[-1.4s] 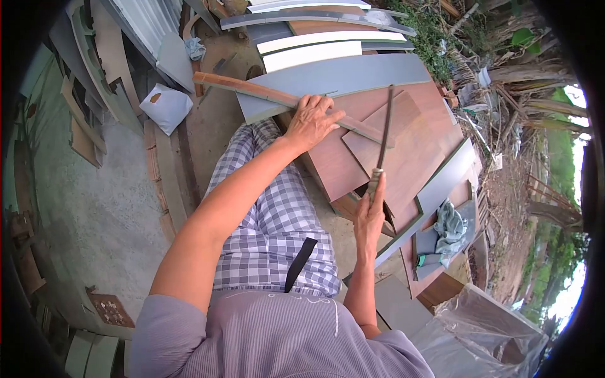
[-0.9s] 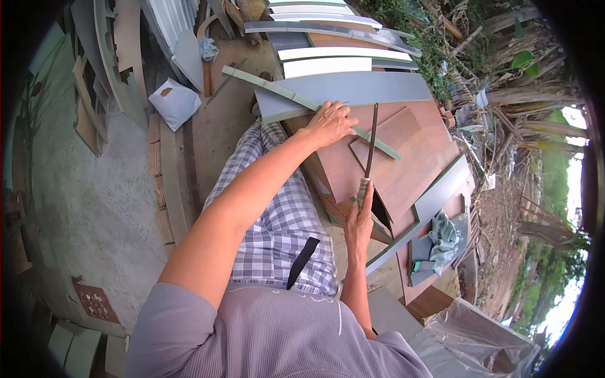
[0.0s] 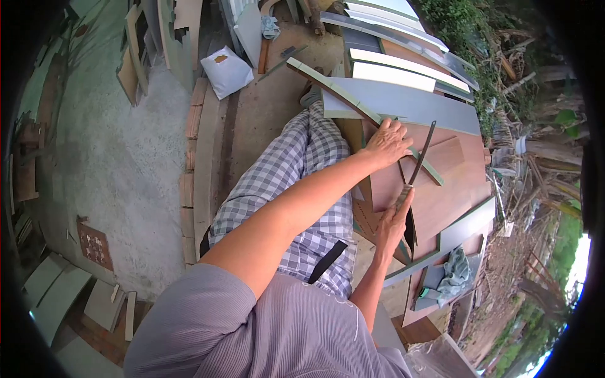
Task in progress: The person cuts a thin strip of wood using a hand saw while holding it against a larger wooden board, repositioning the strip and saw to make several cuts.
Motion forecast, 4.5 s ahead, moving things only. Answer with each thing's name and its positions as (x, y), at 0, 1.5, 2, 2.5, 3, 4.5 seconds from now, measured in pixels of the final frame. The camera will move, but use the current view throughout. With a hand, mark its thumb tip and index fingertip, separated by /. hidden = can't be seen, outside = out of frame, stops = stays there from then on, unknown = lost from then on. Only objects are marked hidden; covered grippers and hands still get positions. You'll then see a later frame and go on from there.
thin green-edged wood strip: (369, 115) (395, 130) stops
thin-bladed hand saw: (414, 176) (418, 191) (409, 191) (410, 186) (411, 184) (411, 191)
left hand: (409, 155)/(405, 144) (393, 137)/(396, 127) (393, 138)/(395, 128) (392, 139)/(393, 129) (392, 141)/(392, 131) (394, 136)/(396, 127)
right hand: (392, 209)/(412, 192) (397, 224)/(419, 208) (388, 223)/(408, 206) (388, 217)/(408, 200) (389, 218)/(409, 200) (391, 227)/(410, 210)

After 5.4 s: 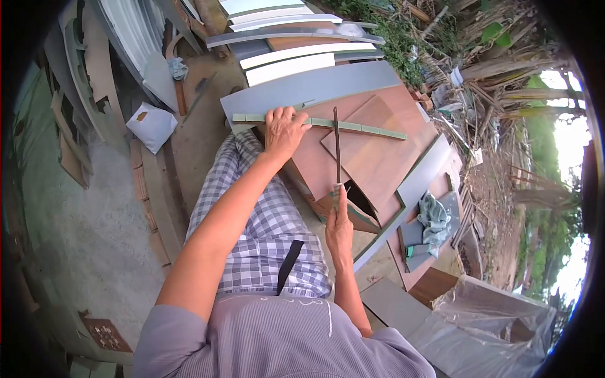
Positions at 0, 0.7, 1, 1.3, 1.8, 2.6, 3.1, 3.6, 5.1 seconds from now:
thin green-edged wood strip: (320, 122) (316, 121) (316, 121) (308, 107) (311, 116) (317, 115) (325, 117) (315, 116) (315, 124)
thin-bladed hand saw: (338, 168) (336, 150) (333, 162) (334, 144) (331, 138) (320, 166) (325, 167) (323, 157) (328, 172)
left hand: (308, 127)/(305, 117) (306, 126)/(304, 117) (307, 126)/(303, 118) (301, 116)/(298, 110) (301, 121)/(298, 115) (284, 123)/(280, 107) (296, 123)/(293, 113) (297, 123)/(293, 115) (284, 143)/(276, 129)
right hand: (334, 210)/(346, 186) (334, 188)/(344, 163) (328, 200)/(338, 175) (333, 188)/(342, 162) (330, 180)/(340, 154) (319, 213)/(329, 186) (322, 211)/(332, 184) (322, 195)/(329, 168) (331, 225)/(341, 199)

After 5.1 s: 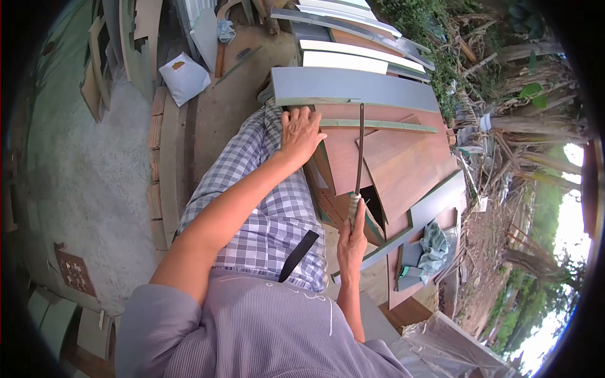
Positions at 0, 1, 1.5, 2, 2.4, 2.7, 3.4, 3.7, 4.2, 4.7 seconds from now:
thin-bladed hand saw: (359, 172) (343, 159) (342, 149) (342, 145) (343, 147) (346, 166) (344, 150) (345, 165) (347, 169) (346, 163)
left hand: (323, 131)/(321, 115) (316, 135)/(313, 130) stops
right hand: (346, 223)/(363, 201) (342, 202)/(350, 179) (342, 194)/(351, 170) (344, 192)/(352, 168) (344, 191)/(353, 168) (346, 211)/(355, 188) (347, 194)/(353, 171) (347, 211)/(355, 188) (349, 213)/(356, 190) (348, 206)/(355, 184)

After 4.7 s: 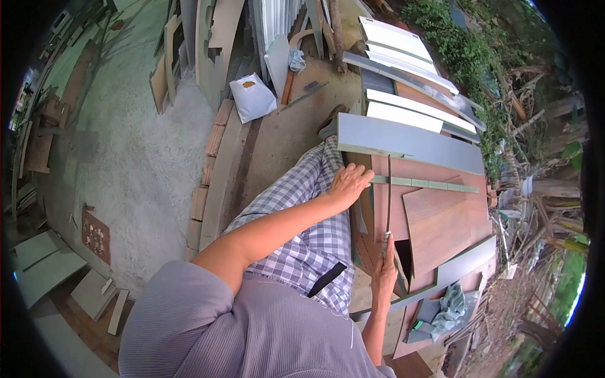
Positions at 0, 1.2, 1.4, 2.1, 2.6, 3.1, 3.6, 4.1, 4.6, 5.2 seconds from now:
thin-bladed hand saw: (389, 214) (389, 203) (389, 201) (387, 213) (387, 216) (388, 240) (380, 224) (383, 224) (382, 220) (384, 206)
left hand: (367, 185)/(366, 178) (367, 184)/(367, 177) (367, 185)/(367, 178) (368, 184)/(367, 178) (367, 185)/(366, 179) (368, 185)/(366, 177) (351, 182)/(347, 170) (374, 183)/(372, 173) stops
right hand: (382, 253)/(393, 234) (386, 243)/(396, 222) (383, 246)/(392, 223) (382, 253)/(394, 234) (382, 258)/(394, 236) (376, 282)/(388, 263) (364, 268)/(383, 251) (372, 266)/(386, 248) (375, 262)/(386, 242) (378, 245)/(386, 225)

